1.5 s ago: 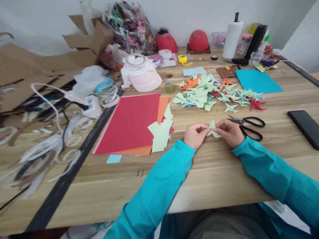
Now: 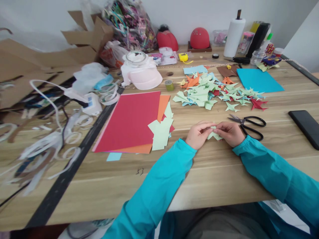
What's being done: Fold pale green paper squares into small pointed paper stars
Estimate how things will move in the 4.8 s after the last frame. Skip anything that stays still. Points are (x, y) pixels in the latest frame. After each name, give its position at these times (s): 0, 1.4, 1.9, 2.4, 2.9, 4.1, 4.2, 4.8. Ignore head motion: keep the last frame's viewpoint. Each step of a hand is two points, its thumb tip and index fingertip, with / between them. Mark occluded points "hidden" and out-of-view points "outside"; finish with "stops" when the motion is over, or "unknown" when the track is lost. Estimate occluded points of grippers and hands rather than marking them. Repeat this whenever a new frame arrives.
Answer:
pale green folded paper star: (214, 133) (211, 125) (210, 127) (215, 116) (220, 118) (219, 114) (220, 115) (213, 115)
left hand: (214, 129)/(217, 125) (214, 130)/(211, 121) (215, 131)/(211, 127) (217, 119)/(212, 114) (219, 120)/(214, 114) (215, 118)/(218, 112) (216, 119)/(221, 114) (215, 103)/(215, 107)
right hand: (213, 131)/(215, 133) (213, 131)/(215, 135) (211, 130)/(213, 134) (218, 120)/(215, 122) (221, 121)/(221, 120) (220, 119)/(223, 113) (221, 120)/(224, 113) (216, 120)/(215, 116)

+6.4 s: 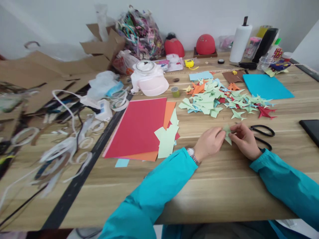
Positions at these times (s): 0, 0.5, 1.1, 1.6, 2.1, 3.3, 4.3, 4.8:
left hand: (225, 138)/(224, 136) (223, 137)/(225, 131) (224, 137)/(225, 130) (223, 138)/(229, 130) (223, 137)/(229, 135) (223, 135)/(224, 132) (224, 137)/(221, 122) (224, 140)/(229, 139)

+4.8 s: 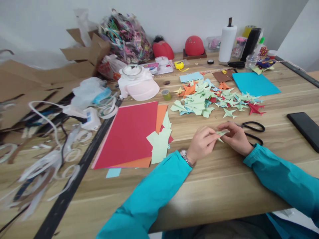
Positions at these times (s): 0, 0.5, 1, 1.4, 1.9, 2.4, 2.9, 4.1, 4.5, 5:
pale green folded paper star: (221, 134) (223, 136) (223, 134) (217, 132) (218, 133) (218, 131) (211, 124) (210, 119) stops
black scissors: (250, 129) (250, 129) (250, 129) (250, 129) (250, 129) (250, 129) (250, 129) (236, 128) (236, 144) (231, 150)
left hand: (216, 139)/(221, 138) (216, 140)/(223, 135) (216, 139)/(222, 134) (213, 132)/(213, 124) (210, 127)/(211, 123) (216, 134)/(223, 128) (212, 129)/(212, 121) (212, 125)/(210, 116) stops
right hand: (219, 136)/(218, 129) (220, 136)/(218, 135) (219, 138)/(220, 135) (220, 131)/(220, 135) (223, 127)/(225, 138) (223, 127)/(223, 134) (228, 124)/(223, 128) (237, 132)/(237, 118) (231, 141)/(224, 141) (221, 144)/(229, 154)

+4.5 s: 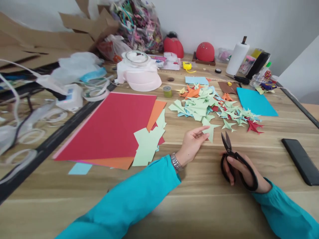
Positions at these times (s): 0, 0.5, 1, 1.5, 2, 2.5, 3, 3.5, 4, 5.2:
black scissors: (234, 163) (229, 168) stops
right hand: (228, 158)/(220, 156) (217, 159)/(223, 172) (219, 161)/(218, 169) (218, 165)/(214, 165) (219, 164)/(214, 163) (218, 163)/(214, 164) (218, 163)/(215, 164) (219, 164)/(216, 166) (219, 163)/(217, 167) (218, 164)/(225, 174)

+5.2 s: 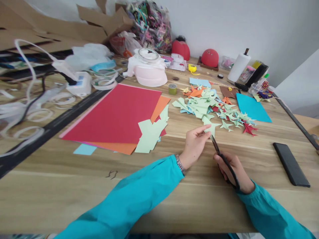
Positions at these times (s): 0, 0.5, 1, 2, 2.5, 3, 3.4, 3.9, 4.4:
right hand: (215, 156)/(220, 167) (214, 156)/(220, 166) (213, 156)/(218, 165) (216, 160)/(213, 160) (219, 159)/(213, 160) (217, 159)/(212, 160) (216, 158)/(213, 162) (215, 158)/(214, 164) (215, 159)/(215, 164)

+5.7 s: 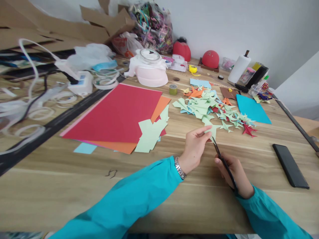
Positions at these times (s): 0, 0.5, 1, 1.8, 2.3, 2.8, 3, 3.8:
pale green folded paper star: (212, 128) (206, 124) (211, 127) (214, 141) (208, 144) (213, 140) stops
black scissors: (224, 164) (226, 159) (231, 146) (240, 149) stops
left hand: (213, 133)/(212, 126) (208, 127)/(206, 120) (212, 130)/(211, 124) (210, 142)/(215, 151) (209, 140)/(207, 138) (212, 149)/(213, 145) stops
right hand: (214, 158)/(214, 164) (217, 157)/(220, 151) (231, 149)/(232, 141) (221, 141)/(218, 141) (211, 141)/(209, 139) (216, 140)/(212, 134) (216, 142)/(210, 139) (212, 144)/(208, 142)

